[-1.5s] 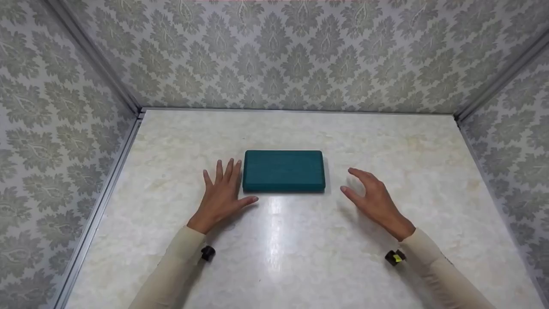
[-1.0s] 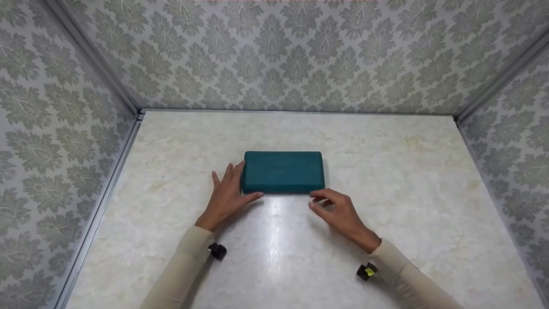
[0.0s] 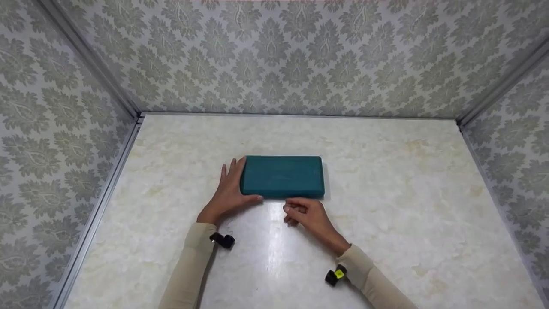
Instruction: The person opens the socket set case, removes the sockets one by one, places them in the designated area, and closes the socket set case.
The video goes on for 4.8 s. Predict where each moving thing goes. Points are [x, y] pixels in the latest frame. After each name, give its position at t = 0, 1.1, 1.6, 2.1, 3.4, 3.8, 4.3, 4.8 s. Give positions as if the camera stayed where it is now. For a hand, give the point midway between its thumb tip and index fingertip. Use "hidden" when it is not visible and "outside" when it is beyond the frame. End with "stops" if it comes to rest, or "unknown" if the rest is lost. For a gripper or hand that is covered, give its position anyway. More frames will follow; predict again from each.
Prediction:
right hand: [280, 203] [280, 198] [283, 197] [284, 197] [280, 191] [281, 191] [277, 199] [278, 195]

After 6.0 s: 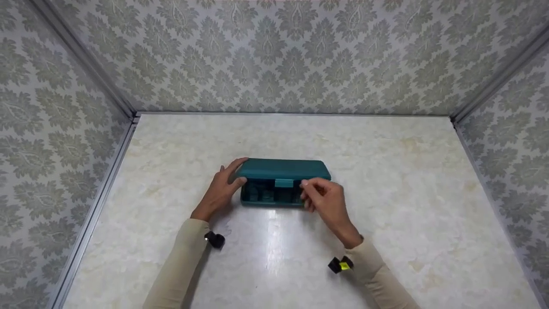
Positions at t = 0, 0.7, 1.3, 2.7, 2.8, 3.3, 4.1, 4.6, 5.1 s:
teal socket set case: [281, 182] [283, 183] [283, 183] [282, 170] stops
left hand: [244, 166] [243, 166] [247, 186] stops
right hand: [296, 184] [321, 169] [321, 158] [314, 144] [314, 146] [313, 148] [309, 142] stops

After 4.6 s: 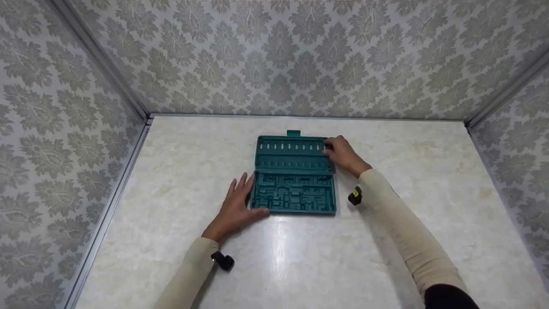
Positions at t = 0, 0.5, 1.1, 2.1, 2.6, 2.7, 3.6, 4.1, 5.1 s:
small metal bit socket: [325, 148] [324, 150] [323, 147] [339, 148] [364, 155] [366, 156] [355, 166] [349, 167] [349, 167]
right hand: [318, 145] [318, 147] [317, 147] [334, 148] [357, 155] [360, 156] [349, 165] [342, 167] [341, 167]

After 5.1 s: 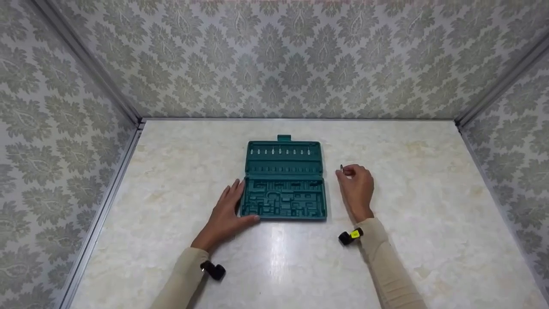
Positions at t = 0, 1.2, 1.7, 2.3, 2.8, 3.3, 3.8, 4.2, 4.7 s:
small metal bit socket: [309, 152] [309, 152] [309, 152] [309, 151] [310, 151] [312, 146] [332, 141] [351, 156] [351, 166]
right hand: [334, 168] [302, 151] [301, 151] [302, 150] [303, 150] [307, 146] [326, 141] [343, 157] [344, 165]

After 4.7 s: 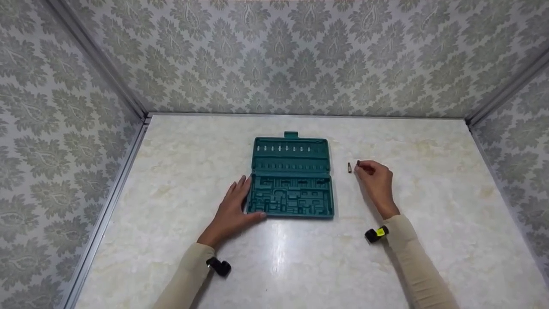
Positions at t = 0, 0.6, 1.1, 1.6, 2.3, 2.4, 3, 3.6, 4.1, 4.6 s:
small metal bit socket: [309, 149] [309, 149] [309, 149] [309, 149] [309, 149] [309, 149] [309, 149] [310, 148] [319, 143] [344, 153]
right hand: [351, 163] [350, 166] [351, 162] [335, 153] [308, 148] [307, 148] [304, 147] [305, 147] [313, 143] [336, 154]

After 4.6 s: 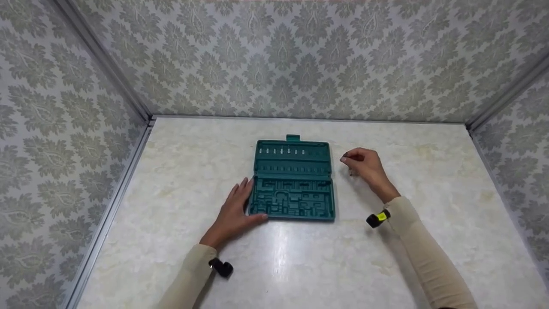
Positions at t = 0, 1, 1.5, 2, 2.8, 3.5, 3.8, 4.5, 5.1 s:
small metal bit socket: [345, 156] [365, 170] [363, 170] [362, 171] hidden hidden hidden [357, 172] [357, 172]
small metal bit socket: [304, 152] [304, 152] [304, 152] [304, 152] [304, 152] [304, 152] [304, 152] [304, 151] [310, 141]
right hand: [337, 157] [358, 171] [357, 171] [358, 168] [334, 156] [305, 149] [300, 149] [299, 148] [304, 142]

